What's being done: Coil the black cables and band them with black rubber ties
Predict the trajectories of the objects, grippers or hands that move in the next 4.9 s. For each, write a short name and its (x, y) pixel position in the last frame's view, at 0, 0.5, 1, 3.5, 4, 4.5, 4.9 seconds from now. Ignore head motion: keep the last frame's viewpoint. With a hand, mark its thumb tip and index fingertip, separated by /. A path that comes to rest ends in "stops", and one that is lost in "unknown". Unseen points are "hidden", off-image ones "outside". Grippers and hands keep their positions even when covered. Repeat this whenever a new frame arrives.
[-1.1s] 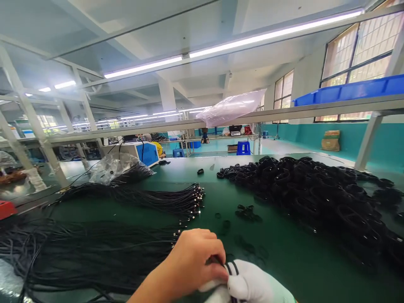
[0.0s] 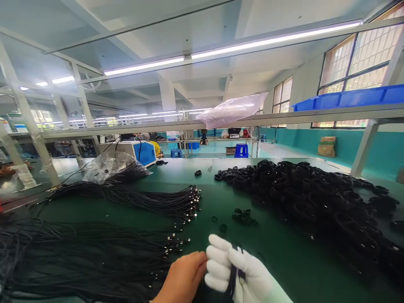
black cable: (234, 274) (218, 292) (238, 259) hidden outside (211, 292) (220, 286)
left hand: (207, 267)/(213, 277) outside/(207, 293) (199, 265)/(206, 271) unknown

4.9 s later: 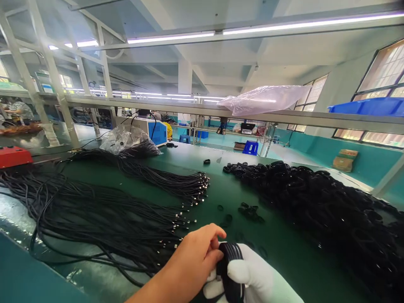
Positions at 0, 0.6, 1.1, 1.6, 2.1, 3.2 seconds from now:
black cable: (232, 268) (224, 272) (232, 268) (225, 276) (227, 277) (264, 242)
left hand: (215, 253)/(227, 243) (212, 259)/(219, 254) (219, 280)/(221, 276) (209, 261)/(219, 262) (212, 260)/(219, 260) (215, 247)/(221, 252)
right hand: (227, 273)/(208, 265) (217, 272)/(205, 282) (226, 256)/(213, 260) (217, 285)/(208, 281) (215, 283)/(206, 275) (259, 231)/(249, 227)

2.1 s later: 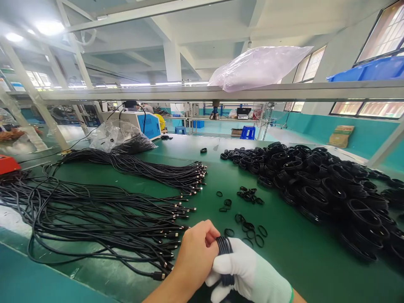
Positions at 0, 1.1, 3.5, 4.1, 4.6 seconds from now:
black cable: (225, 259) (260, 222) (227, 245) (246, 240) (233, 249)
black rubber tie: hidden hidden (232, 262) (222, 231) (217, 232)
left hand: (210, 245)/(218, 244) (214, 232)/(220, 236) (225, 281)/(229, 243) (220, 224)/(223, 229) (214, 236)/(233, 236)
right hand: (213, 267)/(205, 260) (255, 213)/(246, 209) unknown

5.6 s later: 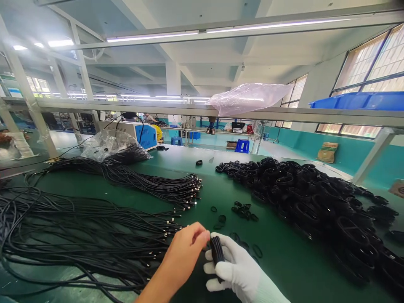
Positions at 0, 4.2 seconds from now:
left hand: (212, 239)/(213, 245) (216, 260)/(216, 266)
right hand: (217, 268)/(210, 238) (238, 250)/(227, 258)

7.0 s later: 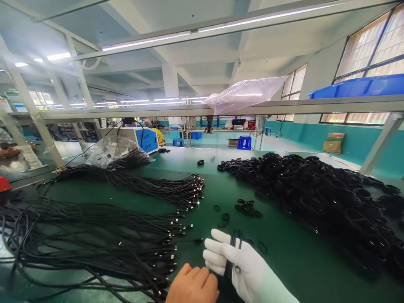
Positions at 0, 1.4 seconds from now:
black cable: (230, 257) (222, 287)
left hand: (212, 277)/(207, 291) (216, 272)/(214, 276)
right hand: (222, 245)/(213, 235) (215, 292)/(199, 290)

